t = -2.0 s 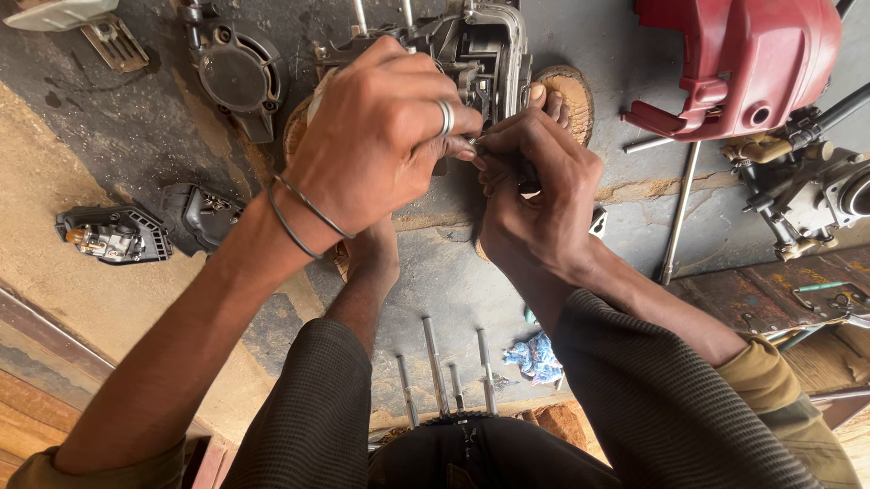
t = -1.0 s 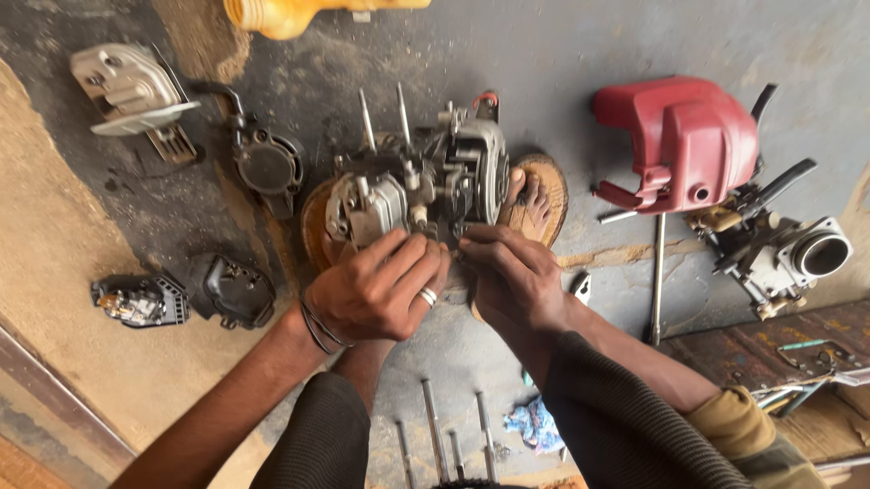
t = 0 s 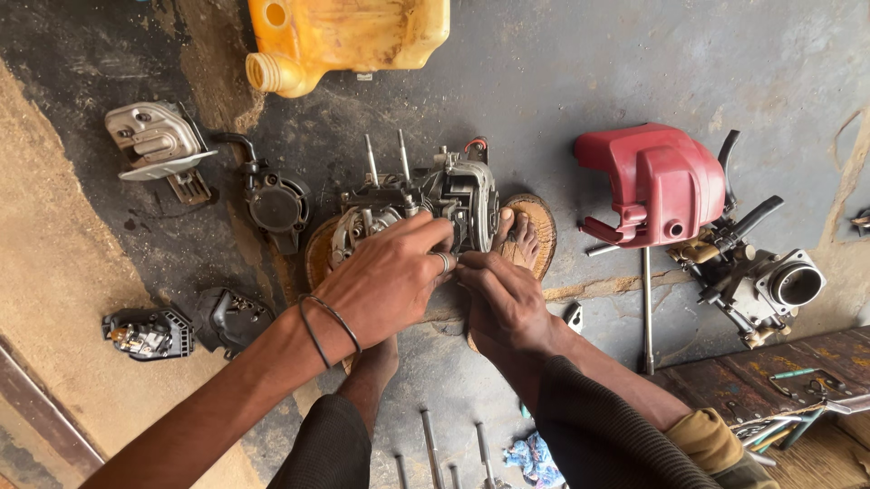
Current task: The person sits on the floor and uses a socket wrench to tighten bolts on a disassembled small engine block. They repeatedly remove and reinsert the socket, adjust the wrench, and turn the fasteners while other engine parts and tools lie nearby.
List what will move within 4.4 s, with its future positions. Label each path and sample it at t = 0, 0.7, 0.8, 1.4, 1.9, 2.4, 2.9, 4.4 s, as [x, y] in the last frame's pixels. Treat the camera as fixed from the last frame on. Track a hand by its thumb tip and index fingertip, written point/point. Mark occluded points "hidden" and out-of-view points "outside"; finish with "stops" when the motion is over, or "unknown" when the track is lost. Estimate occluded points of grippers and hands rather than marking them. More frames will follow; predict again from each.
small metal engine block: [421, 211] [420, 208] [421, 208] [430, 208] [441, 200] [440, 195] stops
left hand: [431, 269]/[433, 271] [450, 279]/[448, 269] [450, 280]/[448, 269] [440, 290]/[451, 271] [417, 297]/[456, 260] [428, 282]/[445, 258] [398, 284]/[424, 259] [406, 289]/[436, 254]

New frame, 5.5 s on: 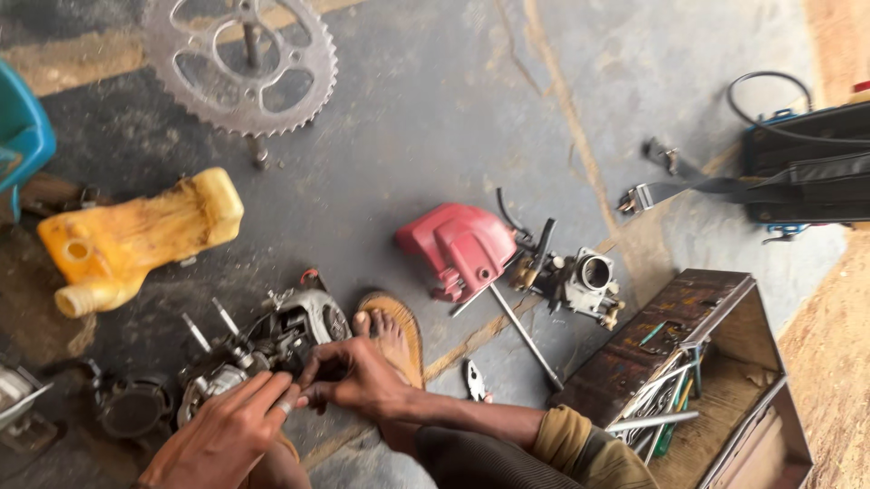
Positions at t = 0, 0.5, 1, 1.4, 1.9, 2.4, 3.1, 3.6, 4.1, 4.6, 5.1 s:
left hand: [265, 425]/[292, 386] [285, 399]/[292, 370] [296, 389]/[293, 368] [285, 397]/[290, 374] [294, 387]/[299, 364] [295, 375]/[304, 355] [300, 373]/[300, 360] [293, 378]/[307, 352] [311, 380]/[316, 350] [250, 376]/[227, 357] [241, 369]/[243, 345]
right hand: [301, 397]/[306, 390] [303, 400]/[302, 391] [301, 401]/[301, 389] [296, 406]/[301, 394] [334, 366]/[329, 348] [335, 365]/[335, 351] [339, 361]/[338, 347] [346, 357]/[336, 345] [304, 389]/[311, 343] [281, 405]/[271, 387] [286, 390]/[282, 377]

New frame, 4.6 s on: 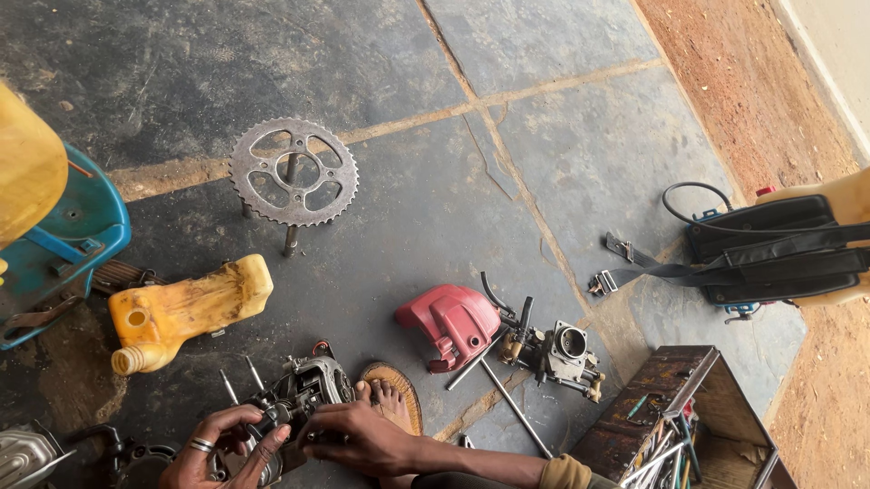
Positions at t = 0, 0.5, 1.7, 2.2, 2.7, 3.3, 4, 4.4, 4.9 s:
left hand: [277, 435]/[257, 417] [270, 427]/[272, 405] [300, 453]/[301, 431] [306, 457]/[303, 441] [305, 453]/[306, 433] [305, 444]/[307, 424] [302, 435]/[298, 411] [310, 434]/[315, 411] [317, 431]/[315, 414]
right hand: [307, 455]/[297, 442] [311, 442]/[307, 433] [314, 453]/[304, 445] [314, 459]/[305, 446] [318, 452]/[310, 444] [321, 443]/[316, 438] [343, 432]/[333, 419] stops

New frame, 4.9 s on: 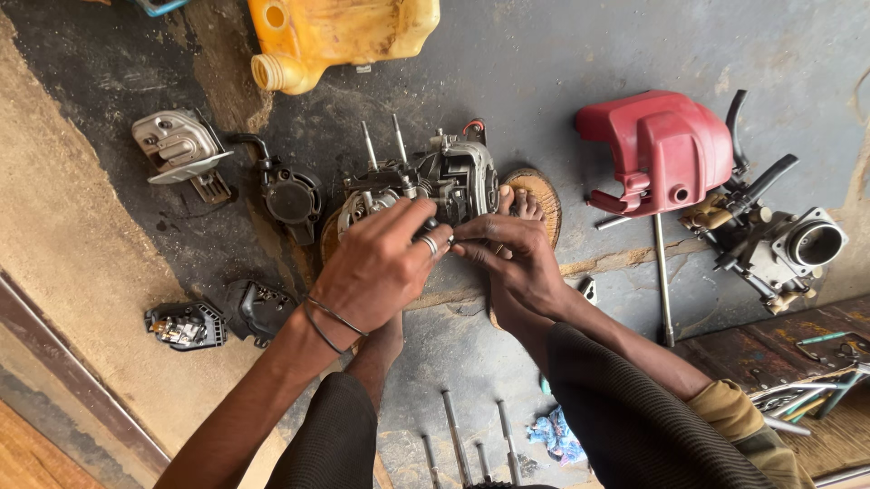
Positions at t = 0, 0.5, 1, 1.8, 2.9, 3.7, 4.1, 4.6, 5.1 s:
small metal engine block: [419, 190] [427, 183] [432, 187] [441, 184] [434, 185] [431, 187] stops
left hand: [441, 247]/[444, 229] [438, 245]/[446, 205] [439, 240]/[446, 211] [429, 238]/[441, 215] [419, 243]/[455, 222] [410, 253]/[448, 221] [416, 248]/[451, 222] [419, 253]/[455, 225] [410, 255]/[449, 224]

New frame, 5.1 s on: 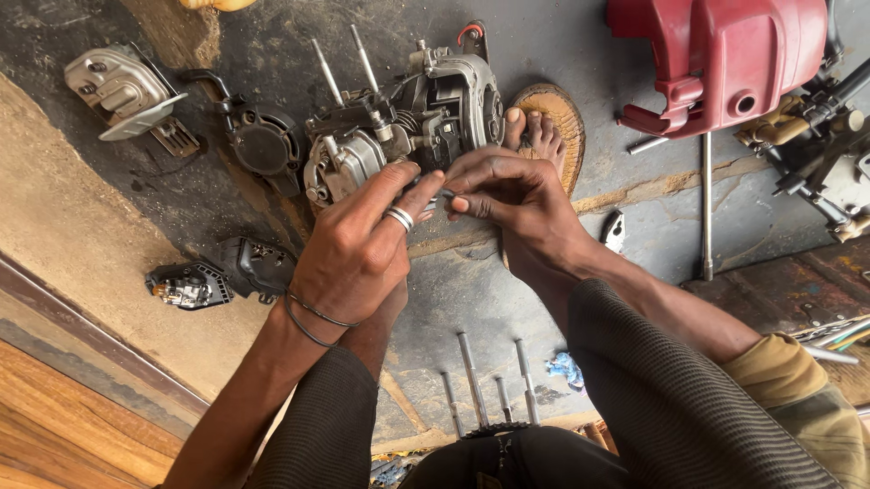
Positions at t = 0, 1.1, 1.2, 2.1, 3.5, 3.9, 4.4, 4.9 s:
small metal engine block: [402, 129] [401, 125] [400, 128] [402, 129] [384, 143] [391, 135] [396, 142] [397, 145]
small black socket-like cap: hidden [432, 203] [428, 197] hidden [481, 181] [478, 182] [472, 178] [466, 184]
left hand: [389, 214]/[432, 175] [447, 247]/[444, 186] [448, 218]/[435, 174] [443, 218]/[453, 206] [462, 212]/[455, 155] [464, 201]/[461, 165] [460, 196]/[459, 166] [454, 206]/[446, 162]
right hand: [463, 206]/[451, 192] [457, 213]/[446, 195] [457, 213]/[445, 195] [463, 203]/[457, 193] [485, 198]/[474, 161] [484, 191]/[461, 154] [484, 187]/[461, 153] [481, 188]/[469, 166]

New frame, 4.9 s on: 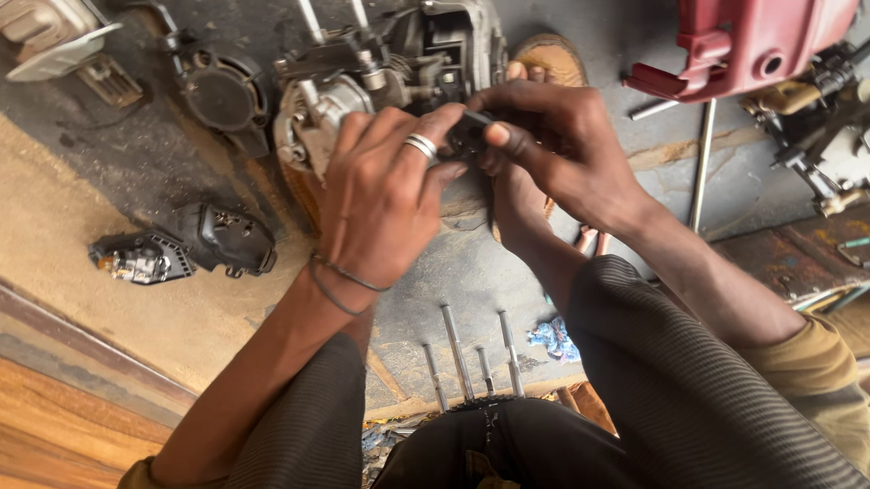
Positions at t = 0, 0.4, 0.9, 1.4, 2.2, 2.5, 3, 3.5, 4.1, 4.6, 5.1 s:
small metal engine block: [391, 79] [379, 86] [376, 86] [379, 84] [381, 78] [383, 78] [377, 80] [375, 83] [373, 82] [378, 87] [364, 81]
small black socket-like cap: [470, 132] [472, 140] [472, 140] [485, 152] [488, 163] [490, 154] [487, 152] [496, 150] [496, 150] [492, 150] hidden
left hand: [456, 157]/[452, 102] [440, 148]/[450, 109] [445, 160]/[453, 119] [439, 159]/[457, 138] [451, 157]/[462, 153] [453, 163]/[462, 163] [464, 162]/[461, 161] [456, 163]/[450, 166] [455, 160]/[453, 160] [454, 161]/[454, 163] [412, 176]/[430, 138]
right hand: [490, 136]/[474, 110] [476, 127]/[479, 134] [491, 156]/[465, 110] [484, 181]/[489, 124] [496, 186]/[497, 153] [487, 195]/[485, 130] [486, 183]/[480, 143] [496, 177]/[480, 148] [492, 180]/[477, 137] [492, 168]/[496, 142] [460, 172]/[462, 155]

